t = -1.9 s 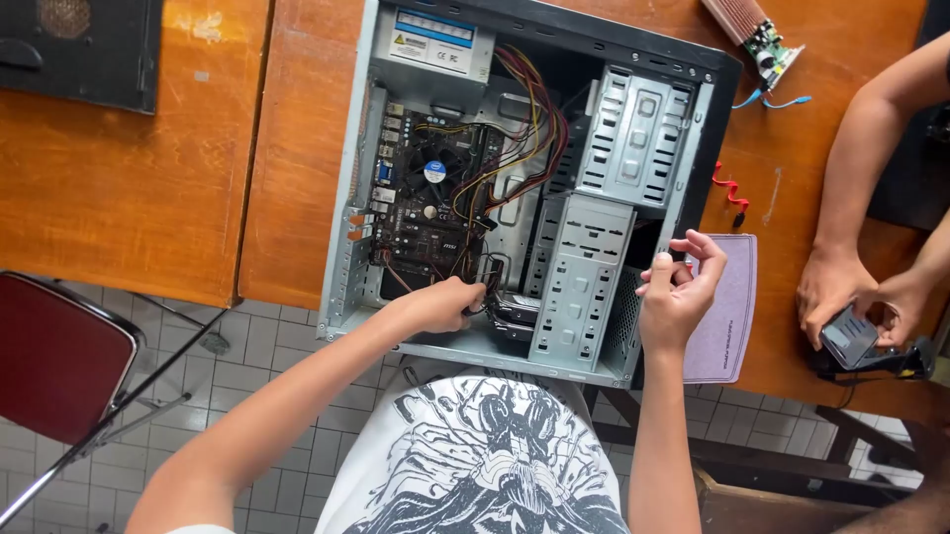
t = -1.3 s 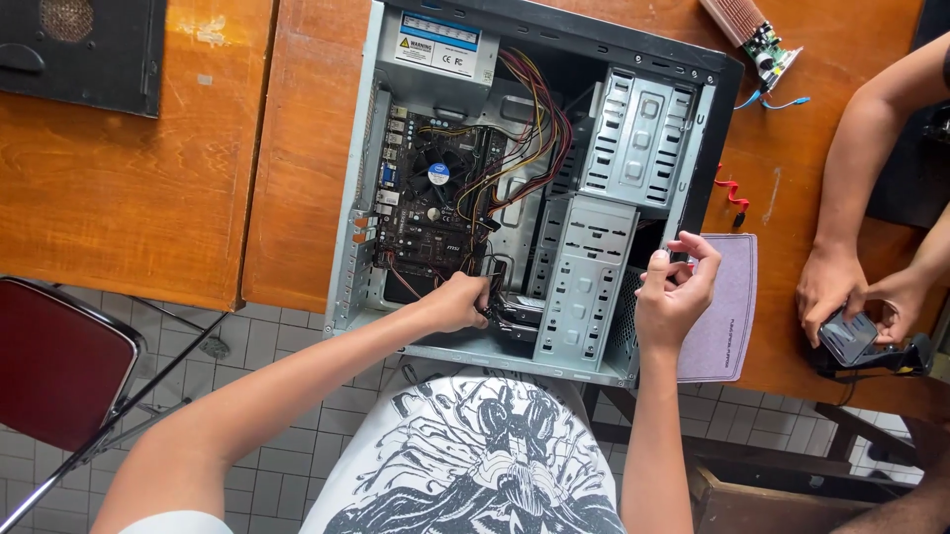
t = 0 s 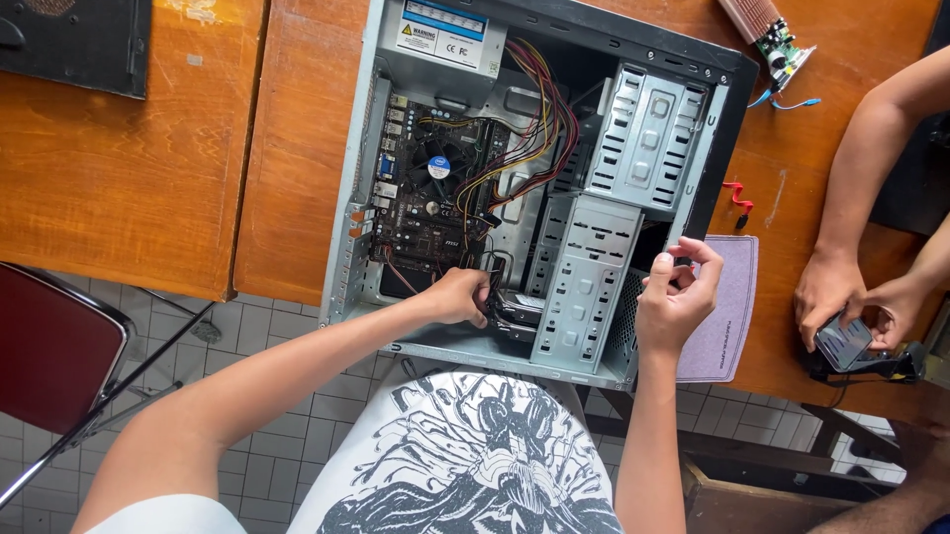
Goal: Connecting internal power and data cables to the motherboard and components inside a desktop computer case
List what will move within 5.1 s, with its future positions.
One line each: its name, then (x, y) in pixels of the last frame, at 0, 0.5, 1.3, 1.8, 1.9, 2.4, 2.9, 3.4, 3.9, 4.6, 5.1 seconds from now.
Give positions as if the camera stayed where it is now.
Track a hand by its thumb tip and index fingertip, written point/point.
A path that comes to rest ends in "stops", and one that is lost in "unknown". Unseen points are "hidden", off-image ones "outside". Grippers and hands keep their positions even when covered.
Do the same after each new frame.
right hand: (669, 254)/(682, 244) (668, 254)/(680, 244) (666, 253)/(676, 243) (666, 253)/(672, 243) (667, 253)/(672, 244) (668, 253)/(669, 246) (664, 252)/(662, 248) stops

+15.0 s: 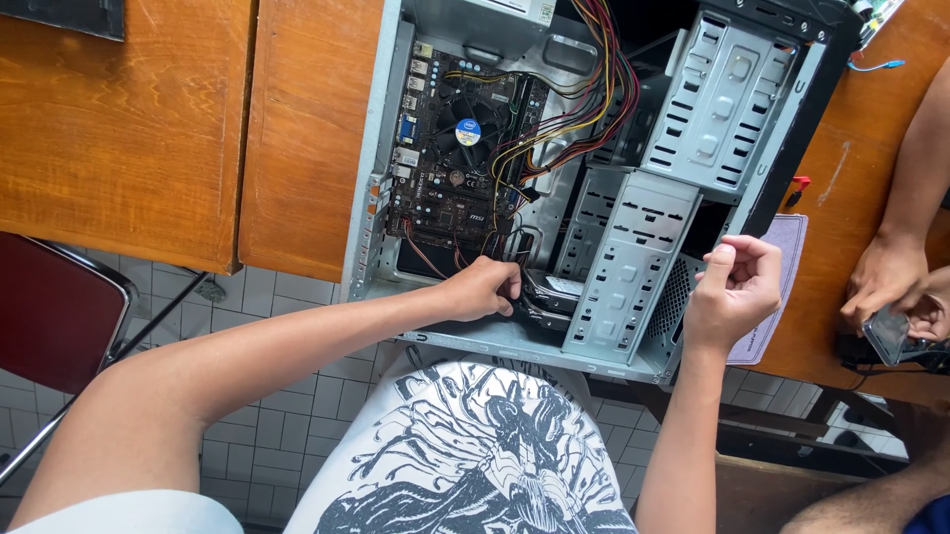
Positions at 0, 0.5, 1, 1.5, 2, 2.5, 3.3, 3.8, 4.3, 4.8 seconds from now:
left hand: (510, 314)/(510, 300) (509, 307)/(511, 305) (513, 305)/(513, 303) (516, 307)/(515, 303) (517, 308)/(514, 304) (522, 309)/(518, 305) (512, 315)/(493, 302) (519, 316)/(489, 306) (518, 313)/(509, 299) (506, 316)/(516, 300)
right hand: (731, 246)/(723, 243) (730, 246)/(723, 244) (731, 245)/(724, 242) (733, 244)/(725, 244) (736, 244)/(728, 244) (739, 245)/(731, 245) (753, 257)/(747, 255) stops

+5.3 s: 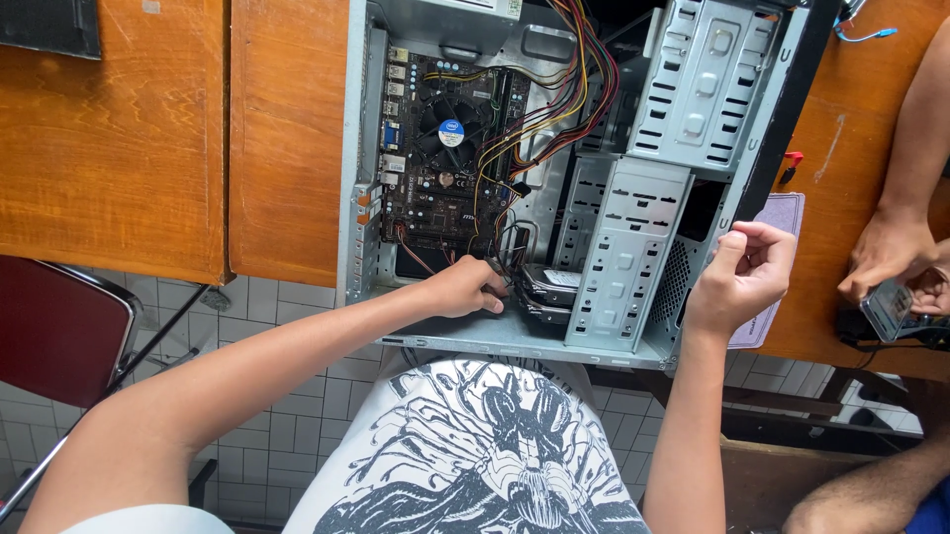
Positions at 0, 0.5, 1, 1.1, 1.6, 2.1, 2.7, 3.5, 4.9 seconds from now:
red coiled SATA data cable: (793, 159) (793, 159) (793, 159) (793, 159) (793, 159) (793, 159) (789, 147) (785, 132) outside
multicolored power cable with black connector: (500, 277) (503, 279) (509, 277) (509, 276) (512, 276) (504, 279) (510, 278) (525, 270) (525, 282)
left hand: (501, 310)/(505, 295) (504, 302)/(498, 302) (499, 301)/(500, 299) (499, 299)/(498, 296) (498, 299)/(499, 298) (507, 299)/(508, 293) (507, 299)/(511, 294) (507, 291)/(510, 288) (495, 219)/(481, 188)
right hand: (739, 237)/(735, 232) (738, 231)/(732, 230) (737, 236)/(730, 235) (736, 237)/(729, 235) (736, 238)/(727, 235) (732, 237)/(724, 235) (729, 237)/(726, 232) (773, 183)/(778, 180) outside

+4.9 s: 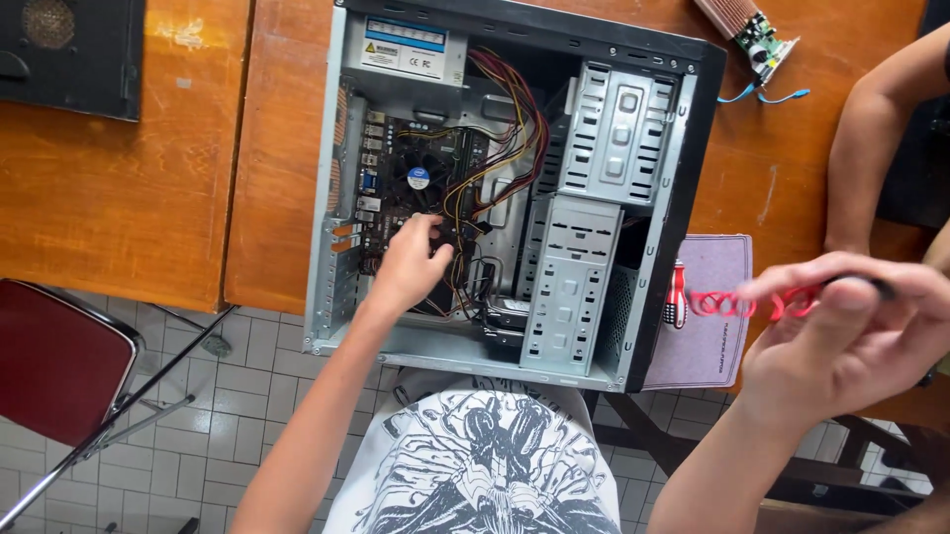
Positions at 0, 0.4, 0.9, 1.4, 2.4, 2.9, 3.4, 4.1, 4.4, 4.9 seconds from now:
red coiled SATA data cable: (750, 304) (645, 323) (585, 304) (581, 294) (624, 334) (612, 336) (597, 350) (519, 314) (504, 320) (475, 286)
left hand: (447, 245)/(439, 220) (483, 260)/(475, 233) (487, 265)/(478, 253) (452, 270)/(477, 253) (409, 295)/(418, 295) (391, 309)/(409, 311) (402, 291)/(418, 287) (402, 318)/(406, 312) (401, 322)/(405, 316) (403, 323)/(405, 320)
right hand: (865, 291)/(871, 278) (588, 295)/(632, 272) (538, 293)/(537, 261) (545, 279)/(529, 261) (521, 279)/(509, 264) (496, 295)/(487, 285) (492, 301)/(480, 296) (510, 265)/(499, 259) (512, 274)/(497, 271) (472, 266)/(469, 256)

